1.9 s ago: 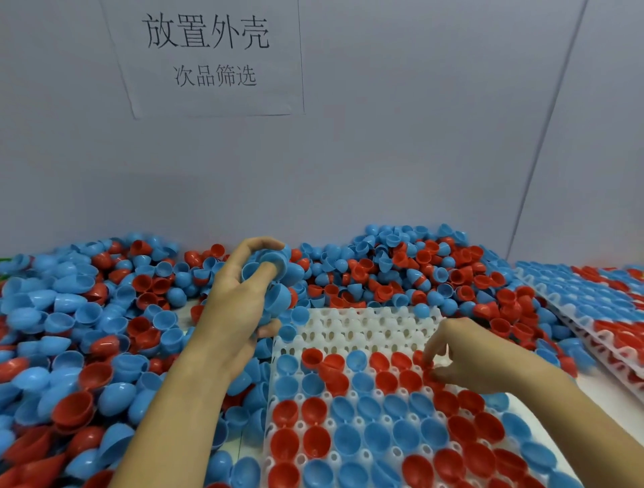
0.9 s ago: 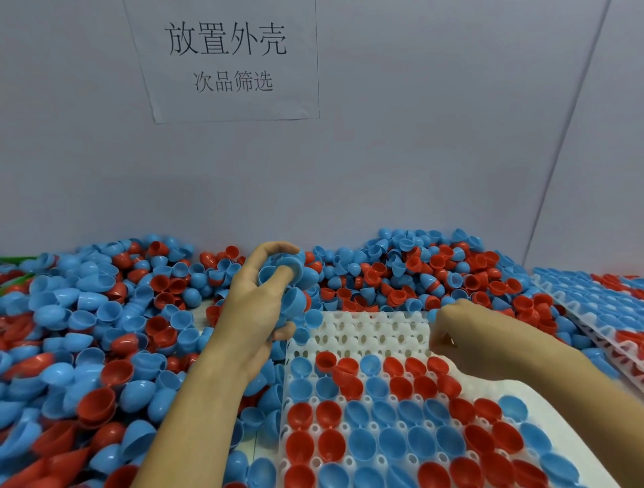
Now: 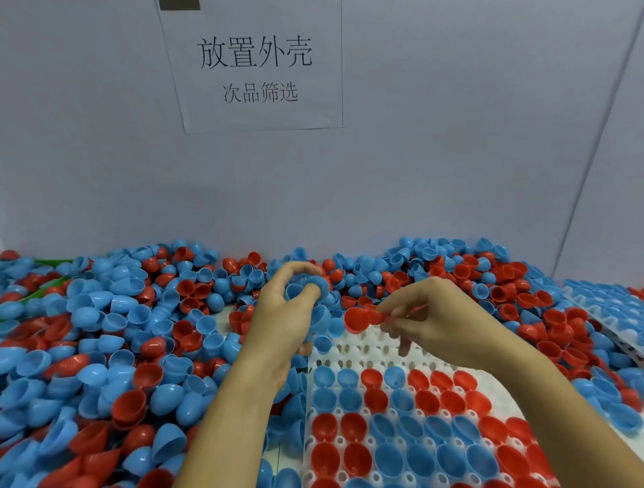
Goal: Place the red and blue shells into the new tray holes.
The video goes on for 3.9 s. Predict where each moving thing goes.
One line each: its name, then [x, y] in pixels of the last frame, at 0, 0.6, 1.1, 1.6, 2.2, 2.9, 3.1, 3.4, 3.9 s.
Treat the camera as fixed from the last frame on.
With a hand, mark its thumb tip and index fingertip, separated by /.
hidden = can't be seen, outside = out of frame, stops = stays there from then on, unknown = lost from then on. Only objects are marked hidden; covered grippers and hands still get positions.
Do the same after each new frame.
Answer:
handful of blue and red shells: [311, 303] [342, 316] [326, 310] [329, 311] [327, 305] [346, 310] [339, 306] [334, 307] [345, 320]
red shell pair: [364, 318] [375, 319] [506, 330] [509, 394] [477, 391] stops
blue shell pair: hidden hidden hidden hidden hidden [378, 295] [381, 284] [390, 278] [382, 280]
red shell pair: hidden hidden hidden hidden hidden [376, 332] [364, 313] [367, 306] [365, 303]
left hand: [318, 285]/[328, 275] [349, 293]/[360, 284] [335, 287]/[346, 279] [339, 288]/[348, 281] [338, 284]/[348, 277] [372, 282]/[376, 276] [352, 282]/[362, 274] [344, 285]/[356, 278] [354, 286]/[370, 286]
right hand: [381, 322]/[372, 319] [364, 324]/[359, 308] [480, 334]/[477, 316] [491, 388]/[478, 378] [478, 358]/[472, 359] [380, 270]/[365, 273] [390, 269]/[380, 256] [398, 264]/[374, 249] [379, 275]/[368, 247]

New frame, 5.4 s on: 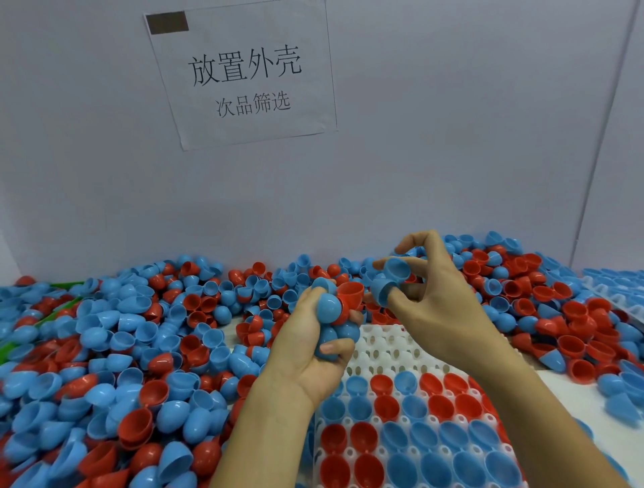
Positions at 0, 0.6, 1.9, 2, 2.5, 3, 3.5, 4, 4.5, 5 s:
handful of blue and red shells: [334, 319] [333, 317] [318, 311] [323, 312] [338, 316] [347, 316] [350, 318] stops
blue shell pair: [390, 281] [383, 280] [490, 306] [527, 329] [542, 395] stops
red shell pair: [349, 298] [347, 299] [332, 286] [336, 288] [352, 295] [362, 294] [370, 309] [378, 295] [377, 290] [375, 290]
left hand: [329, 283]/[341, 287] [328, 283]/[339, 283] [319, 283]/[318, 281] [324, 283]/[323, 281] [337, 281]/[337, 280] [347, 280]/[349, 272] [347, 292]/[357, 283] [348, 294]/[356, 283] [356, 291]/[365, 279] [354, 290]/[363, 278]
right hand: [383, 283]/[393, 257] [388, 281]/[380, 270] [495, 307]/[485, 306] [536, 328]/[523, 330] [537, 390]/[520, 383] [454, 306]/[444, 306] [365, 295]/[368, 318] [392, 286]/[384, 299] [385, 280]/[368, 270] [381, 287]/[366, 283]

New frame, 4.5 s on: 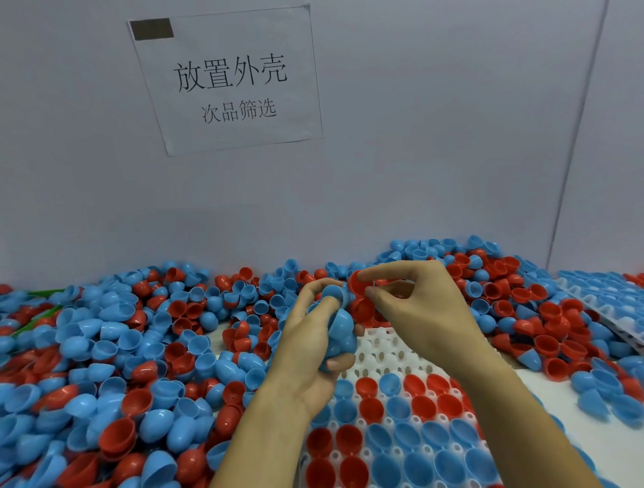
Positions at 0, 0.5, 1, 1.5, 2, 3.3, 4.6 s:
handful of blue and red shells: [338, 324] [338, 322] [333, 320] [341, 339] [326, 320] [313, 314] [311, 314]
red shell pair: [360, 295] [357, 295] [358, 290] [355, 313] [347, 305] [481, 323] [501, 369]
left hand: [340, 296]/[349, 284] [338, 295]/[347, 283] [335, 288]/[342, 274] [346, 304]/[353, 297] [331, 294]/[336, 281] [318, 294]/[322, 279] [319, 295]/[322, 282]
right hand: [367, 285]/[352, 275] [364, 292]/[349, 288] [353, 279]/[355, 267] [356, 299]/[340, 296] [334, 292]/[346, 316] [484, 316]/[474, 322] [498, 350]/[499, 365]

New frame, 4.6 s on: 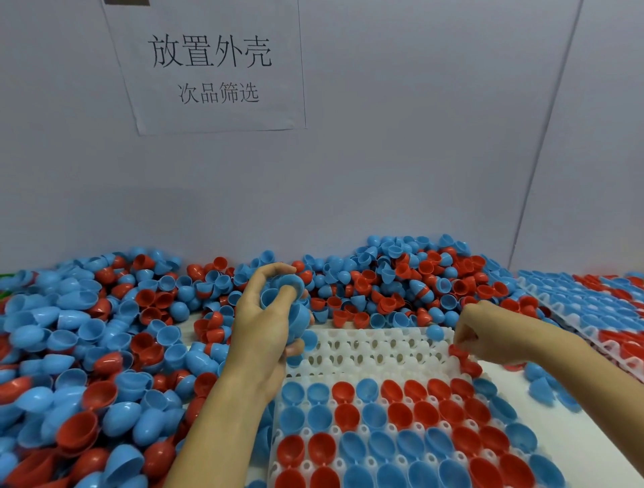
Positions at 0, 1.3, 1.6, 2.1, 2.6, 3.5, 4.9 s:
handful of blue and red shells: [289, 306] [271, 303] [270, 302] [245, 299] [229, 296] [237, 309] [268, 315]
blue shell pair: [302, 347] [302, 347] [297, 345] [288, 349] [295, 339] [263, 291] [434, 331]
left hand: [297, 286]/[302, 273] [278, 286]/[282, 271] [278, 285]/[282, 272] [245, 282]/[245, 269] [230, 279]/[231, 268] [238, 295]/[238, 285] [266, 297]/[269, 285]
right hand: [463, 342]/[463, 357] [305, 341]/[299, 314] [288, 354]/[280, 340] [274, 353]/[276, 349] [291, 344]/[292, 327] [280, 304]/[276, 281] [433, 327]/[425, 322]

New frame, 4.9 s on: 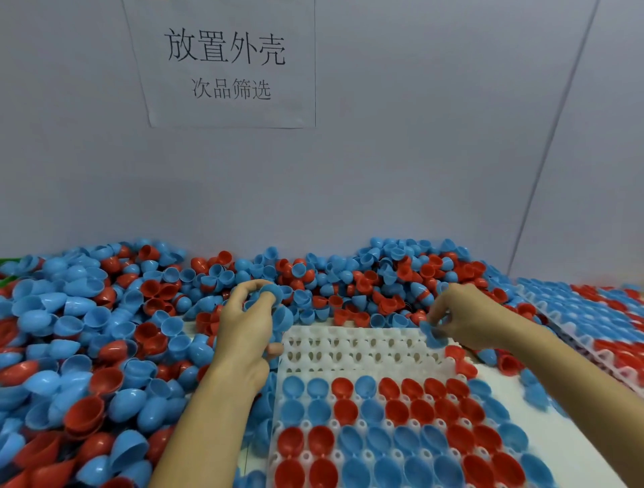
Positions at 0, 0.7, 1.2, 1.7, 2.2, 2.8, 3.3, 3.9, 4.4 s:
handful of blue and red shells: [273, 310] [274, 307] [288, 311] [301, 317] [298, 328] [288, 306] [299, 302] [316, 309] [329, 313]
blue shell pair: [434, 333] [443, 361] hidden hidden hidden hidden hidden hidden hidden
blue shell pair: hidden hidden hidden [309, 293] [327, 297] [330, 280] [337, 284] [361, 285] [363, 298]
left hand: [271, 292]/[275, 281] [275, 292]/[282, 283] [297, 288]/[303, 278] [315, 287]/[319, 278] [329, 279]/[331, 286] [315, 267]/[322, 268] [331, 278]/[334, 277] [355, 287]/[353, 281] [367, 303]/[367, 294]
right hand: [433, 329]/[425, 325] [444, 360]/[425, 350] [301, 287]/[306, 265] [313, 286]/[310, 279] [340, 281]/[328, 281] [339, 265]/[347, 263] [333, 278]/[336, 288] [363, 293]/[364, 293] [360, 298]/[353, 292]

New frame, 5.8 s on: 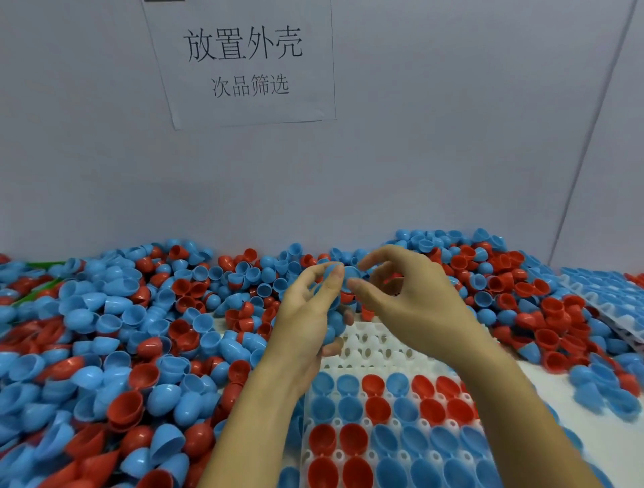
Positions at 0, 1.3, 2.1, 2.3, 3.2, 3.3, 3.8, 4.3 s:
handful of blue and red shells: [332, 318] [325, 332] [316, 322] [316, 321] [323, 327] stops
blue shell pair: [344, 278] [360, 294] [432, 357] [434, 358] hidden hidden hidden hidden
blue shell pair: hidden hidden [319, 297] [319, 295] [350, 286] stops
left hand: [343, 265]/[347, 264] [354, 269]/[370, 284] [315, 279]/[335, 292] [319, 288]/[339, 287] [344, 285]/[348, 272] [344, 283]/[346, 275] [356, 294]/[355, 280] [351, 286]/[351, 276]
right hand: [345, 276]/[357, 269] [368, 290]/[353, 287] [442, 348]/[436, 350] [445, 352]/[449, 359] [350, 293]/[352, 291] [349, 291]/[352, 281] [355, 269]/[354, 277] [356, 292]/[352, 272]

